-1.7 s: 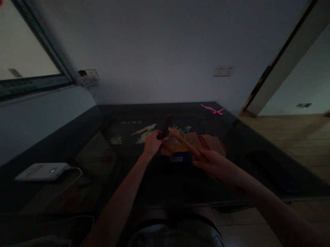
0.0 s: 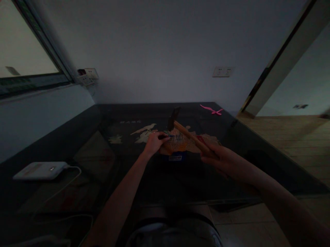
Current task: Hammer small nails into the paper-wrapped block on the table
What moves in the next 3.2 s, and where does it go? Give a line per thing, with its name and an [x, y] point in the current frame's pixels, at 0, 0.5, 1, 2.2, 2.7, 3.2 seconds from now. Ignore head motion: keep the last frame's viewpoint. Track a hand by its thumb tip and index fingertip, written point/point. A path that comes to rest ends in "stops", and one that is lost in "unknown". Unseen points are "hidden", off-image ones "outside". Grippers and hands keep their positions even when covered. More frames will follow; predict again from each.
wooden-handled hammer: [191, 137] [198, 135] [241, 164] [241, 178] [213, 159] [205, 151]
paper-wrapped blue block: [179, 146] [179, 146] [179, 146] [198, 134] [203, 128] [203, 131]
left hand: [168, 139]/[168, 138] [168, 139]/[169, 138] [159, 132]/[158, 128] [194, 142]/[188, 129] [199, 137]/[193, 127] [175, 141]/[172, 134]
right hand: [200, 160]/[202, 159] [208, 162]/[206, 159] [234, 195]/[224, 182] [245, 182]/[241, 177] [216, 161]/[212, 157] [207, 152]/[203, 149]

